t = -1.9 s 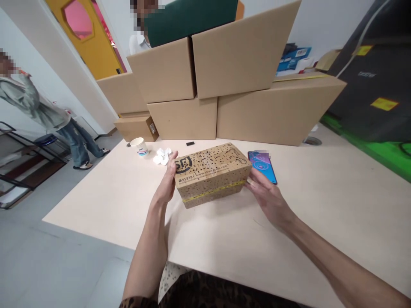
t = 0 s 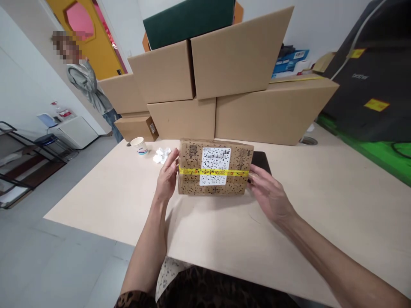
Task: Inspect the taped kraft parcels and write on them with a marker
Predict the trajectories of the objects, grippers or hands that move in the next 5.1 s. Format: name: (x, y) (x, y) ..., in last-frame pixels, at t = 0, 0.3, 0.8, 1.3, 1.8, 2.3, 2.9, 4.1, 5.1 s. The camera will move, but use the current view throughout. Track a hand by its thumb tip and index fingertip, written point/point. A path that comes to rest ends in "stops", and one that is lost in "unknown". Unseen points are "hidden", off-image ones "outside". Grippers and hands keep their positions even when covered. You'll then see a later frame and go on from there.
speckled kraft parcel with yellow tape: (215, 168) (220, 173) (217, 167) (221, 158) (230, 184) (231, 170) (248, 169) (237, 172) (219, 165)
left hand: (177, 162)/(178, 149) (187, 166)/(194, 159) (173, 164)/(199, 163) (188, 173)/(202, 160) (186, 188)/(199, 158) (210, 163)/(211, 146) (241, 170)/(212, 146) (208, 169)/(216, 160) (200, 173)/(185, 144)
right hand: (251, 173)/(244, 165) (248, 170)/(241, 168) (239, 180)/(230, 179) (247, 180)/(236, 181) (259, 180)/(245, 167) (247, 190)/(240, 160) (266, 163)/(284, 147) (267, 158)/(247, 158) (253, 170)/(226, 182)

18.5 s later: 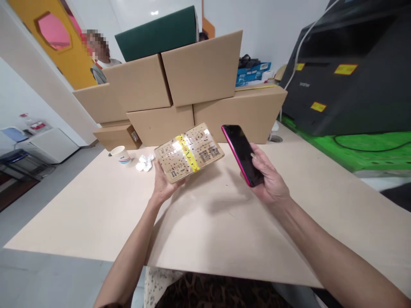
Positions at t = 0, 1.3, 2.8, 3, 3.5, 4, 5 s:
speckled kraft parcel with yellow tape: hidden hidden (188, 153) (189, 152) (182, 149) (166, 151) (197, 170)
smartphone with pink edges: (243, 155) (221, 162) (232, 166) (229, 168) (217, 170) (211, 176) (211, 176)
black marker pen: hidden hidden (203, 171) (203, 171) (203, 171) (210, 154) (216, 152)
right hand: (249, 157)/(250, 145) (232, 168)/(233, 152) (237, 167)/(244, 159) (232, 172)/(244, 160) (219, 177)/(220, 167) (209, 161)/(208, 165) (213, 146)/(210, 155)

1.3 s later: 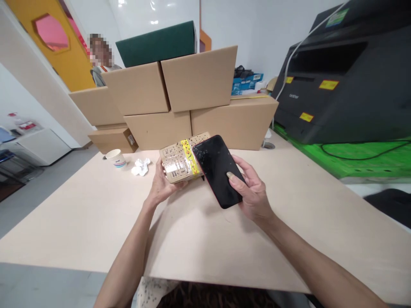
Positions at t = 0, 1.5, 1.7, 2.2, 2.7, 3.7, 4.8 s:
speckled kraft parcel with yellow tape: hidden (185, 158) (186, 157) (179, 154) (163, 155) (194, 175) (181, 161)
smartphone with pink edges: (220, 171) (229, 172) (225, 174) (214, 176) (208, 182) stops
black marker pen: hidden (200, 176) (200, 176) (200, 176) (205, 159) (208, 157) (208, 157)
right hand: (228, 175)/(229, 158) (233, 172)/(240, 164) (227, 178)/(240, 165) (216, 182)/(216, 172) (206, 166)/(204, 170) (210, 152)/(207, 160) (214, 146)/(204, 149)

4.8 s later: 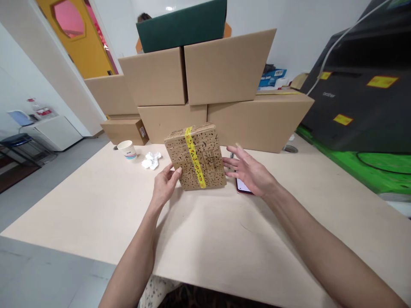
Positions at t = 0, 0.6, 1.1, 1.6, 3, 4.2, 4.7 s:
speckled kraft parcel with yellow tape: (196, 157) (200, 163) (192, 165) (194, 160) (209, 163) (191, 180) (202, 193)
left hand: (184, 168)/(182, 162) (166, 164)/(165, 150) (159, 159)/(170, 151) (169, 161)/(183, 172) (187, 173)/(196, 165) (177, 168)/(176, 162) (180, 170)/(182, 165)
right hand: (236, 143)/(222, 147) (242, 141)/(228, 141) (232, 147)/(223, 149) (235, 150)/(222, 142) (230, 151)/(219, 156) (214, 180)/(217, 189) (220, 163)/(219, 164)

